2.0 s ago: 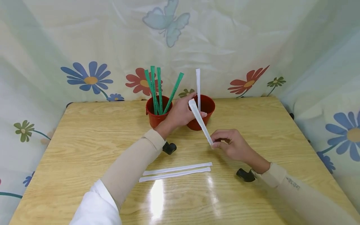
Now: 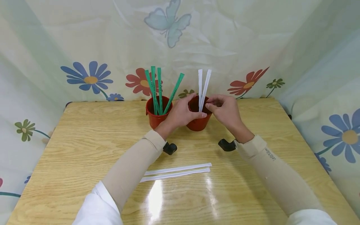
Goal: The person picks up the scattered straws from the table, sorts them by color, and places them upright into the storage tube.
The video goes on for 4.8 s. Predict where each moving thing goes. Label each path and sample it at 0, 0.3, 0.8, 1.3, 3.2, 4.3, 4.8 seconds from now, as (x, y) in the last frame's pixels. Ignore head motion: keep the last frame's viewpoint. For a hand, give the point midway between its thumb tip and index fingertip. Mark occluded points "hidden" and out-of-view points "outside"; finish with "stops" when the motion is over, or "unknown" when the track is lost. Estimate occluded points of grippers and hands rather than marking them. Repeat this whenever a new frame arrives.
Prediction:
white paper-wrapped straw: (177, 169) (177, 169) (177, 169) (175, 169) (225, 81) (224, 70) (223, 73)
right hand: (215, 104) (215, 110) (208, 150) (204, 166) (216, 116) (218, 98) (217, 99)

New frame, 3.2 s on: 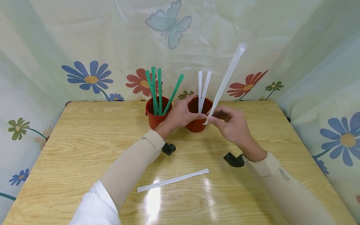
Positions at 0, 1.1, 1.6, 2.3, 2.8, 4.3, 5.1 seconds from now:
white paper-wrapped straw: (225, 83) (224, 72) (223, 75) (215, 98) stops
white paper-wrapped straw: (173, 180) (173, 180) (173, 180) (173, 180) (173, 180) (176, 181) (198, 135)
right hand: (216, 117) (218, 99) (216, 101) (215, 118) (200, 161) (207, 173) (219, 144)

